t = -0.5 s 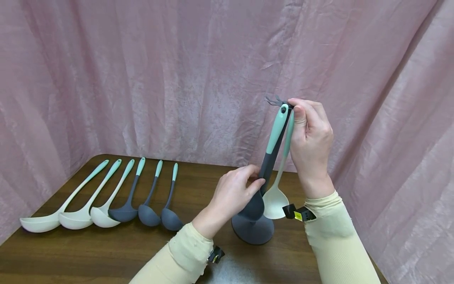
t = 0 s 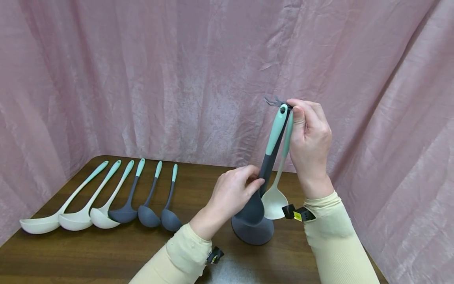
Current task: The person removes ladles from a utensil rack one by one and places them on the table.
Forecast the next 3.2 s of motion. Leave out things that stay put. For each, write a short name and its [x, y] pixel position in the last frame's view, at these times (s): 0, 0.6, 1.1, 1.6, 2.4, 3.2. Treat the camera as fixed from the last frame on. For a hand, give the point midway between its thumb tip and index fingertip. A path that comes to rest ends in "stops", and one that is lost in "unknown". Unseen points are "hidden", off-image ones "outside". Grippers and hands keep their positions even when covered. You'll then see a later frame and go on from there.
gray ladle with mint handle: [265, 164] [264, 164] [263, 165] [263, 164] [261, 163] [248, 157]
left hand: [260, 180] [259, 180] [258, 180] [258, 180] [255, 179] [244, 172]

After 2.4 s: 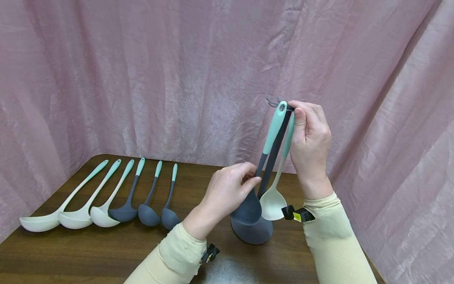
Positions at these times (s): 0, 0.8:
gray ladle with mint handle: [262, 163] [249, 157]
left hand: [256, 179] [245, 172]

